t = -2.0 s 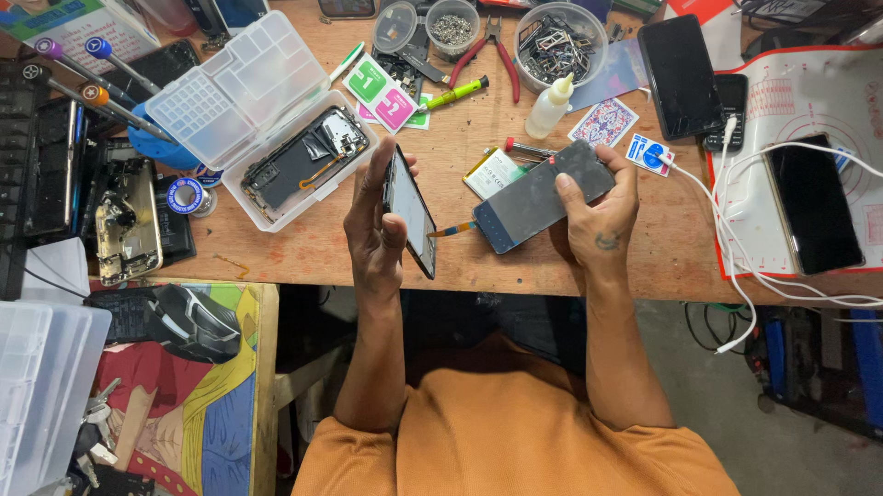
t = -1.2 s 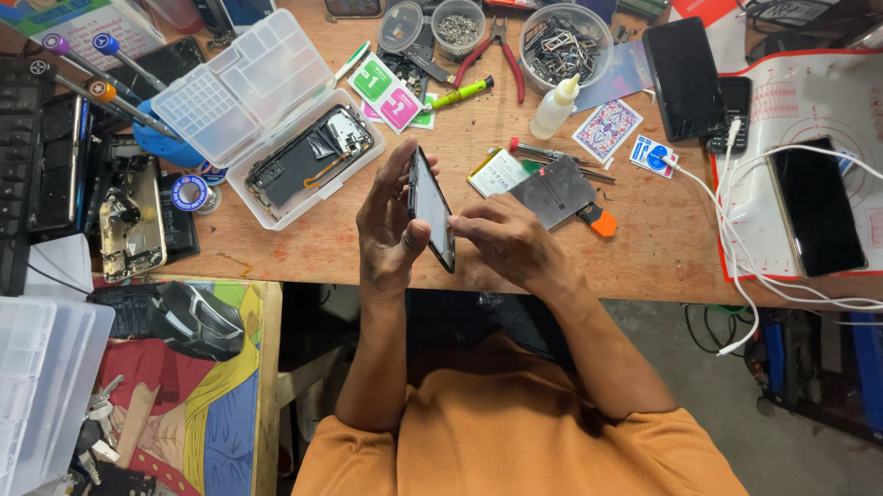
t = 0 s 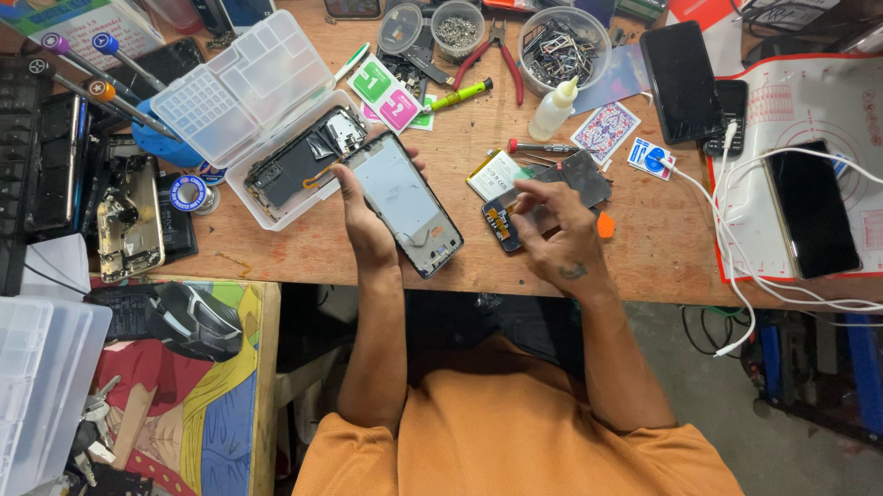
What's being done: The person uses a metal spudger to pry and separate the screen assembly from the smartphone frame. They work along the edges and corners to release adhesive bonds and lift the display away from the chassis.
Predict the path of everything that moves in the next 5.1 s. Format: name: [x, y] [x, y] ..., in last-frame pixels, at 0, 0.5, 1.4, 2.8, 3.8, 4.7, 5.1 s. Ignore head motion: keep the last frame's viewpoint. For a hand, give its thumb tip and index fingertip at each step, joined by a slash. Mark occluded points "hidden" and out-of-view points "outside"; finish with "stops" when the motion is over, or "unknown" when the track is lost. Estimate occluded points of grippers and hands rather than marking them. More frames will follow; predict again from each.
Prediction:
smartphone frame with pale inner plate: [403, 204] [429, 213] [439, 223] [436, 223] [434, 226] [336, 256] [371, 251]
display panel with orange flex cable: [548, 201] [548, 201] [548, 201] [548, 201] [549, 201] [404, 221] [380, 219]
left hand: [333, 170]/[381, 131] [360, 166]/[414, 129] [388, 164]/[445, 146] [375, 172]/[426, 146] [378, 178]/[426, 152] [245, 217]/[310, 162] [293, 207]/[352, 170]
right hand: [514, 220]/[516, 182] [457, 254]/[462, 229] [444, 218]/[452, 211] [481, 232]/[481, 226] [560, 199]/[609, 159] [460, 189]/[452, 168] [443, 205]/[435, 157]

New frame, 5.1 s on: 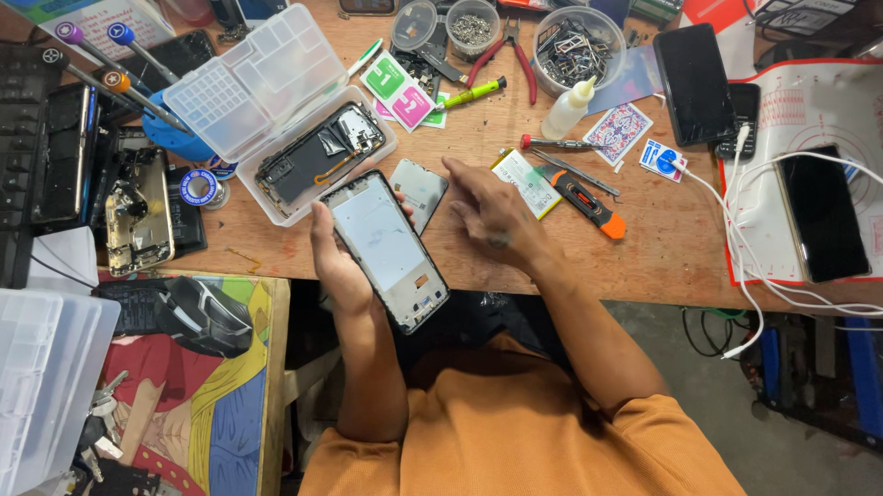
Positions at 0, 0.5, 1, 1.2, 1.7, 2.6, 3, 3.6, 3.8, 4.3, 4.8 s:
smartphone frame with pale inner plate: [385, 251] [457, 237] [472, 218] [477, 217] [483, 212] [481, 209] [483, 205] [470, 197] [468, 194] [463, 194] [453, 195]
white phone battery: [527, 183] [522, 181] [547, 180] stops
orange and black utility knife: [586, 201] [586, 201] [609, 197] [619, 191] [607, 177] [625, 198] [632, 206] stops
thin metal tweezers-like pry tool: [577, 172] [577, 172] [577, 172] [577, 172] [577, 172] [630, 149] [661, 169] [613, 205] [567, 226] [547, 224] [547, 222]
left hand: [308, 205]/[367, 169] [404, 185]/[463, 186] [455, 175]/[477, 179] [452, 178]/[469, 190] [474, 187]/[463, 163] [478, 214]/[443, 167] [471, 211]/[445, 167] [459, 202]/[432, 166] [458, 205]/[423, 171] [455, 213]/[413, 180] [472, 210]/[470, 219]
right hand: [455, 205]/[448, 158] [518, 212]/[524, 193] [586, 213]/[598, 190] [607, 207]/[615, 189] [588, 172]/[591, 158] [594, 154]/[595, 148] [598, 166]/[599, 158] [583, 215]/[585, 182] [529, 238]/[536, 226] [515, 234]/[525, 233] [513, 227]/[526, 228]

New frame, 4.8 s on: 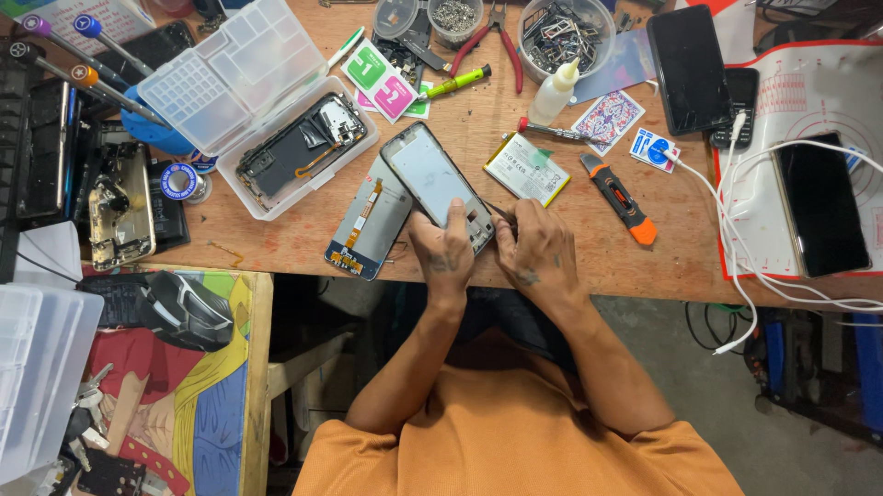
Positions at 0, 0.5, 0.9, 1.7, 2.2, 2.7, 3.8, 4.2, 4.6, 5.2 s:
smartphone frame with pale inner plate: [437, 187] [442, 182] [443, 178] [441, 169] [438, 167] [438, 176] stops
thin metal tweezers-like pry tool: [504, 216] [497, 216] [503, 213] [513, 217] [506, 206] [514, 203] [529, 261] [523, 265] [515, 273] [515, 275]
left hand: [457, 203]/[456, 212] [459, 192]/[455, 193] [460, 189]/[446, 190] [459, 187]/[447, 183] [455, 190]/[440, 172] [452, 190]/[437, 179] [455, 192]/[436, 173] [458, 193]/[437, 179] [451, 190]/[433, 178] [447, 199]/[441, 201]
right hand: [498, 219]/[512, 221] [495, 219]/[510, 215] [504, 215]/[514, 217] [502, 219]/[512, 222] [497, 211]/[512, 222] [525, 214]/[521, 187] [507, 247]/[514, 241] [501, 249]/[510, 246] [493, 253]/[500, 249] [497, 252]/[487, 234]

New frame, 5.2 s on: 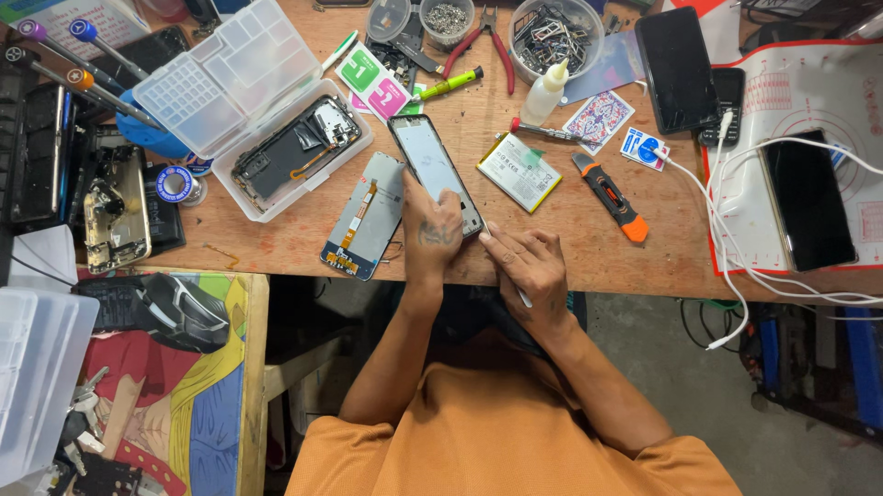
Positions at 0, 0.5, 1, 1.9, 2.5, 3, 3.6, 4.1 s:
thin metal tweezers-like pry tool: [510, 271] [516, 263] [510, 269] [527, 241] [510, 238] [507, 237] [544, 237] [525, 251]
left hand: [443, 199]/[437, 200] [445, 198]/[421, 183] [441, 196]/[419, 181] [437, 194]/[425, 179] [459, 206]/[440, 176] [454, 199]/[439, 182] [436, 195]/[418, 176] [443, 202]/[430, 193]
right hand: [493, 251]/[484, 233] [491, 245]/[492, 233] [487, 244]/[486, 232] [506, 229]/[498, 212] [491, 225]/[497, 224] [492, 221]/[495, 222] [520, 211]/[500, 213] [501, 238]/[503, 221]

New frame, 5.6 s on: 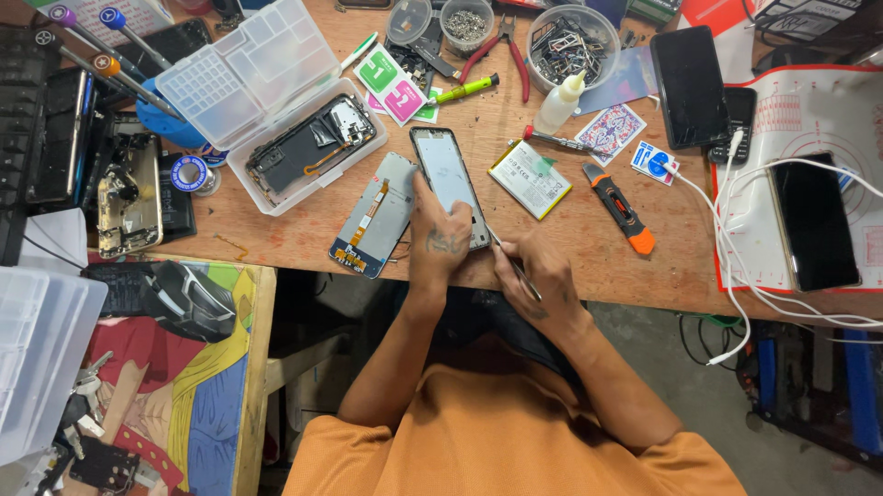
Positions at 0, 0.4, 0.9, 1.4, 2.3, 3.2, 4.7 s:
thin metal tweezers-like pry tool: [516, 266] [516, 265] [521, 267] [517, 265] [507, 258] [505, 238] [497, 264]
left hand: [455, 201]/[419, 170] [470, 224]/[418, 175] [466, 226]/[412, 168] [464, 227]/[410, 168] [461, 227]/[407, 166] stops
right hand: [498, 249]/[509, 247] [499, 249]/[513, 249] [502, 249]/[516, 251] [499, 247]/[512, 248] [494, 241]/[505, 242] [486, 225]/[500, 224] [489, 261]/[486, 244]

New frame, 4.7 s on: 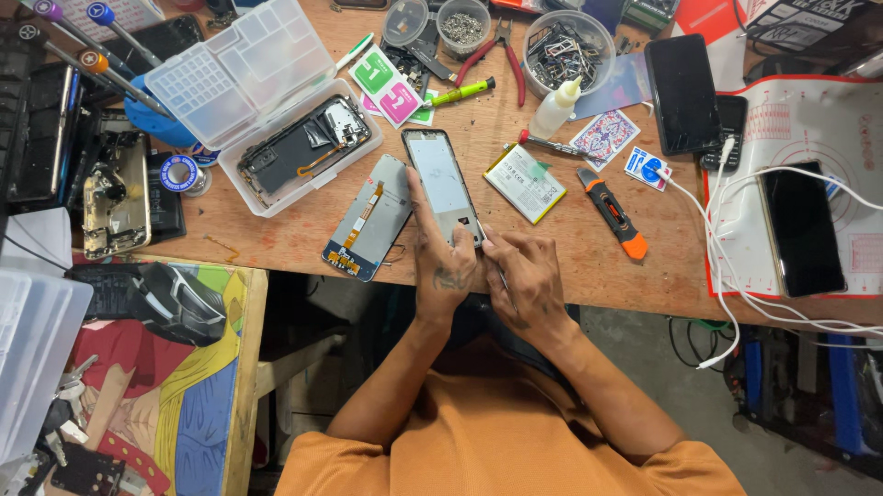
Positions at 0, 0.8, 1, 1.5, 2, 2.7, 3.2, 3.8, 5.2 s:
thin metal tweezers-like pry tool: [497, 265] [515, 224] [512, 221] [499, 215] [524, 219] [505, 204] [515, 206] [531, 217] [513, 203]
left hand: [456, 230]/[407, 171] [457, 235]/[408, 177] [454, 238]/[403, 182] [453, 236]/[408, 180] [448, 235]/[404, 178] [460, 242]/[427, 181] [457, 240]/[419, 180] [457, 240]/[417, 179] [461, 245]/[429, 182]
right hand: [489, 262]/[487, 245] [485, 226]/[489, 220] [481, 219]/[487, 217] [475, 229]/[490, 219] [505, 216]/[510, 225] [482, 216]/[492, 212] [488, 221]/[497, 215] [500, 224]/[508, 223] [483, 223]/[495, 216]

